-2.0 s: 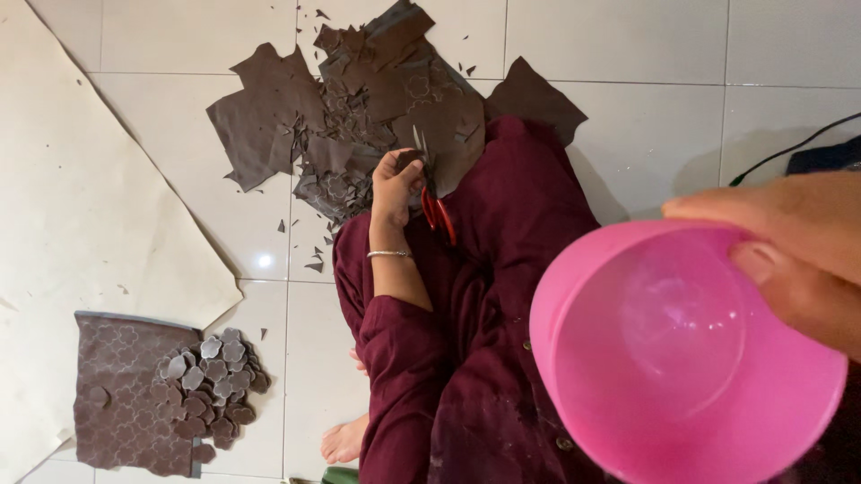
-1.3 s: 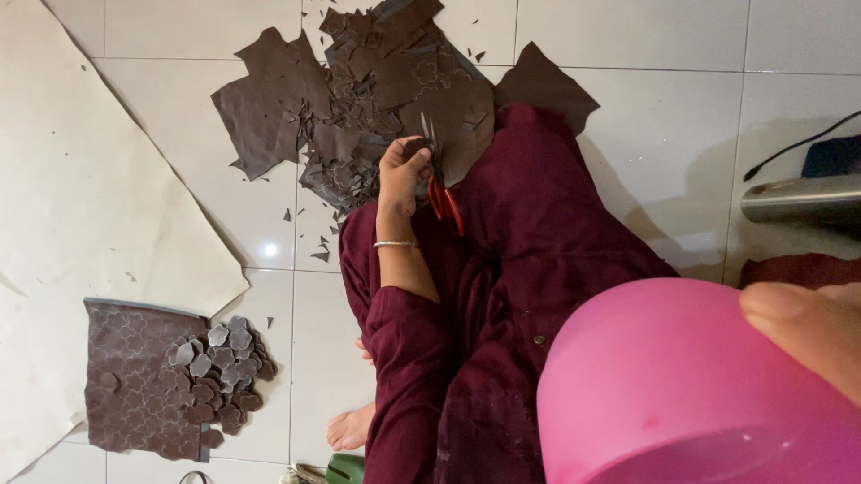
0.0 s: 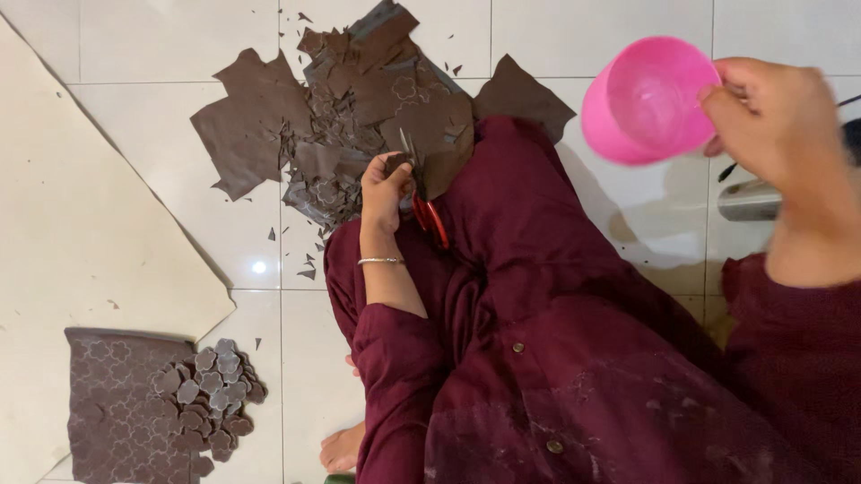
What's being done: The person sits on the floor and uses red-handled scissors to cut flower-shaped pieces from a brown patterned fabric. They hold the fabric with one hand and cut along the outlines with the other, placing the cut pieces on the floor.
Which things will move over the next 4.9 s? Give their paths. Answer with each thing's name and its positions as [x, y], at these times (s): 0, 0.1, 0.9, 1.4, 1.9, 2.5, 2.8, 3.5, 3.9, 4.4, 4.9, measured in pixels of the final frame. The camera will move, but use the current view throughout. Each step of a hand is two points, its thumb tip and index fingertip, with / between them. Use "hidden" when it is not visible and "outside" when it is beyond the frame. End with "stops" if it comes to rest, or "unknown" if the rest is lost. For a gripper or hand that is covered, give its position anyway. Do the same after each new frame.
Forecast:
pink plastic cup: [651, 101] [664, 77] [693, 99] stops
red-handled scissors: [420, 192] [420, 192] [420, 192] [420, 192] [409, 181] [415, 167] [410, 156] [416, 145] stops
brown flower-shaped cutout: [397, 163] [398, 162] [400, 155] [395, 154] [381, 153] [378, 145] [377, 142] [382, 135] [378, 137] [370, 139] [364, 138]
left hand: [408, 162]/[402, 154] [408, 161]/[403, 153] [411, 153]/[406, 147] [406, 152]/[402, 144] [392, 147]/[385, 141] [386, 139]/[378, 132] [386, 136]/[377, 129] [390, 131]/[383, 123] [385, 134]/[376, 128] [377, 136]/[368, 131] [371, 136]/[361, 133]
right hand: [709, 94]/[694, 90] [711, 79]/[697, 78] [712, 109]/[707, 116] [594, 125]/[604, 98] [424, 215]/[417, 197] [425, 191]/[417, 182] [427, 180]/[418, 176] [436, 144]/[414, 165] [427, 153]/[416, 174] [429, 151]/[413, 173] [428, 152]/[412, 162]

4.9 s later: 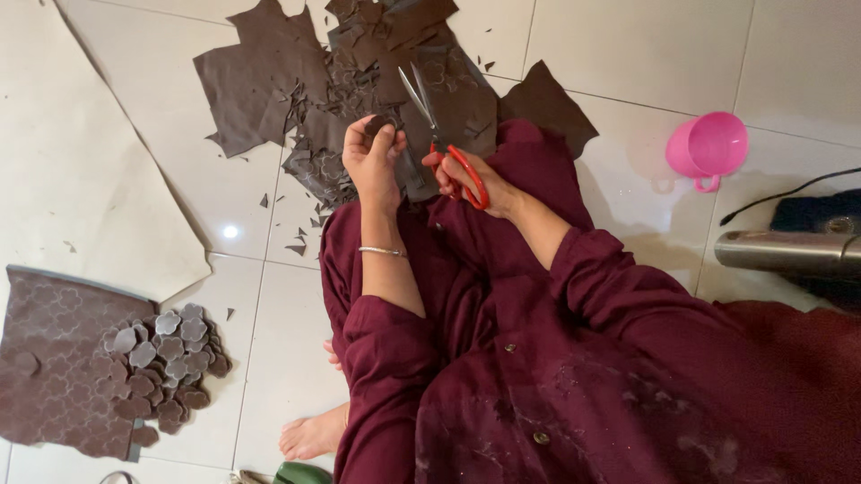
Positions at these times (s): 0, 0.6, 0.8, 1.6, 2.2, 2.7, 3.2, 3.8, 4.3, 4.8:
red-handled scissors: [439, 140] [433, 151] [434, 152] [438, 153] [436, 156] [435, 161] [437, 162] [441, 157] [441, 158] [459, 139]
brown flower-shaped cutout: [379, 126] [384, 124] [387, 128] [401, 132] [397, 135] [387, 135] [392, 134] [399, 136] [397, 137] [393, 135]
left hand: [388, 126]/[377, 120] [402, 118]/[390, 111] [407, 120]/[396, 113] [418, 124]/[408, 118] [412, 127]/[404, 121] [404, 129]/[394, 118] [410, 131]/[400, 119] [415, 130]/[406, 122] [413, 129]/[405, 119] [382, 127]/[400, 110]
right hand: [448, 156]/[426, 162] [445, 174]/[426, 170] [444, 175]/[426, 171] [453, 170]/[434, 178] [457, 171]/[436, 185] [456, 175]/[439, 189] [459, 173]/[438, 191] [462, 169]/[446, 191] [465, 169]/[449, 192] [485, 130]/[439, 169]

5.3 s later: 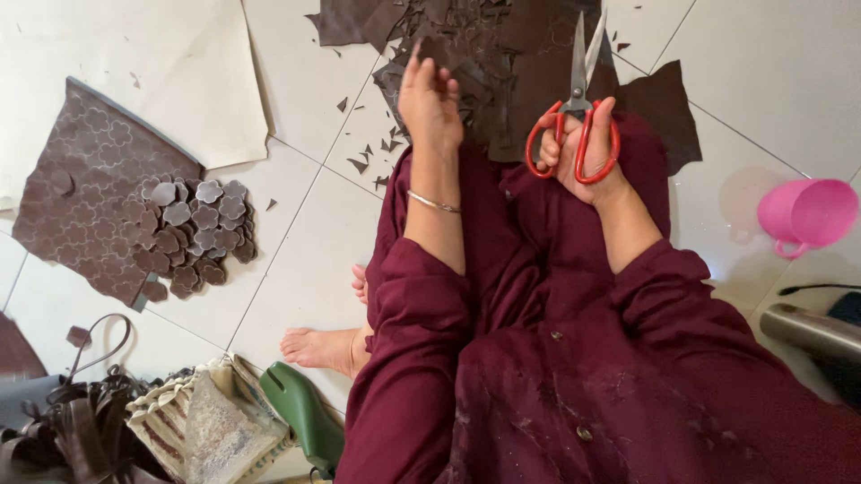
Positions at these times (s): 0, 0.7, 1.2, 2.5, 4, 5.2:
red-handled scissors: [577, 104] [577, 104] [577, 104] [608, 99] [600, 104] [601, 105]
brown flower-shaped cutout: [416, 51] [114, 254] hidden hidden hidden hidden
broad brown flower-patterned fabric piece: hidden hidden hidden [472, 66] [483, 80] [483, 80]
left hand: [429, 60]/[419, 40] [253, 168]/[234, 157] outside [511, 87]/[505, 62] [522, 107]/[519, 74] [516, 108]/[503, 87]
right hand: [619, 99]/[543, 125] [614, 98]/[546, 127] [611, 97]/[547, 127] [628, 96]/[581, 110] [606, 109]/[570, 118] [604, 109]/[570, 120]

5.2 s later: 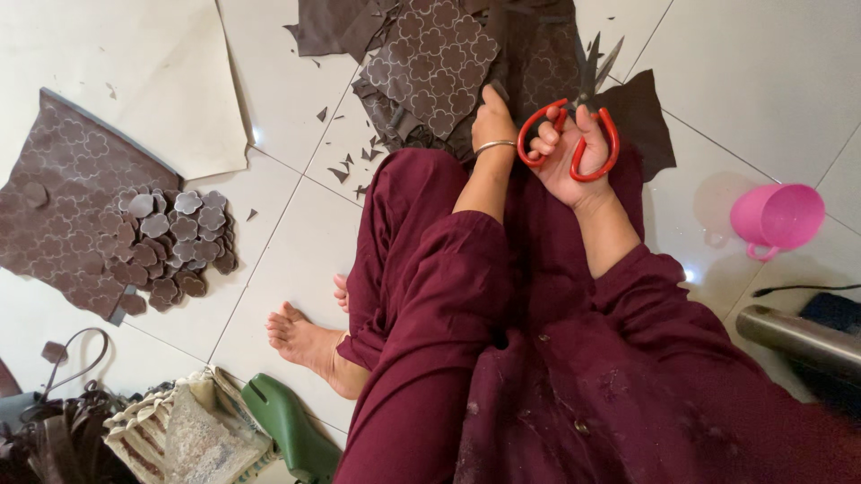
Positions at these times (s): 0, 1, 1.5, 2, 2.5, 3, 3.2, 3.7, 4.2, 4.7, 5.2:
red-handled scissors: [584, 101] [701, 77] [683, 86] [548, 154] [556, 148] [561, 144] [562, 144] [566, 144] [573, 140] stops
brown flower-patterned fabric strip: [535, 70] [569, 86] [537, 74] [536, 63] [554, 69] [563, 70] [567, 69] [566, 69] [580, 73] [593, 78] [608, 81]
left hand: [503, 105]/[491, 85] [526, 77]/[533, 57] [479, 68]/[487, 38] [493, 72]/[499, 35] [525, 84]/[501, 48] [538, 88]/[524, 50] [538, 88]/[523, 50] [543, 88]/[526, 36] [550, 90]/[573, 78] [551, 101]/[584, 93] [551, 102]/[555, 54]
right hand: [587, 105]/[554, 116] [637, 101]/[661, 93] [643, 101]/[641, 103] [554, 181]/[535, 181] [563, 177]/[545, 180] [575, 176]/[548, 177] [578, 175]/[553, 181] [580, 173]/[560, 185] [597, 161]/[566, 183] [618, 159]/[559, 185] [605, 164]/[550, 178]

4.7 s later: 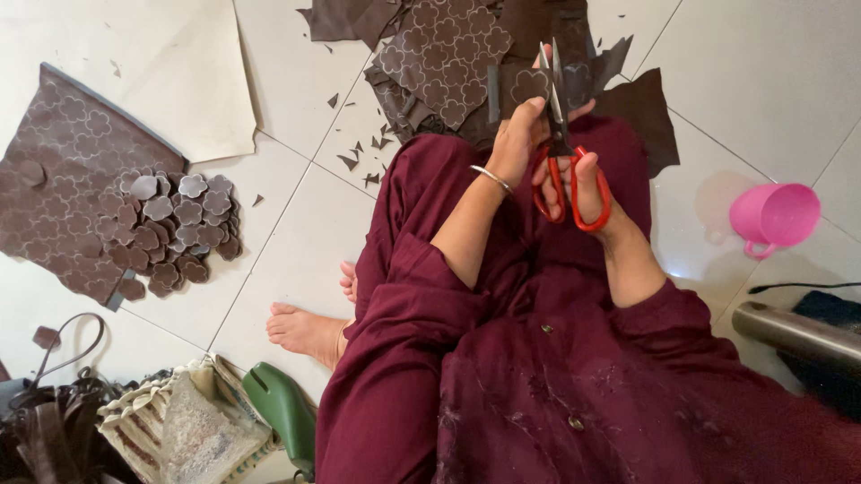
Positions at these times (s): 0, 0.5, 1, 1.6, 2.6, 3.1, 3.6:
red-handled scissors: [560, 140] [562, 142] [557, 148] [561, 149] [586, 147] [576, 145] [575, 148]
small brown fabric square with flower outline: hidden [523, 87] [528, 94] [530, 95] [530, 80] [549, 89] [546, 89]
left hand: [536, 99]/[570, 93] [535, 99]/[541, 52] [540, 106]/[547, 58] [546, 106]/[586, 89] [546, 97]/[533, 71] [558, 109]/[545, 72] [557, 109]/[545, 71]
right hand: [602, 159]/[543, 185] [588, 164]/[535, 178] [581, 173]/[533, 186] [589, 179]/[549, 194] [601, 171]/[564, 186] [589, 172]/[552, 172] [595, 175]/[561, 188]

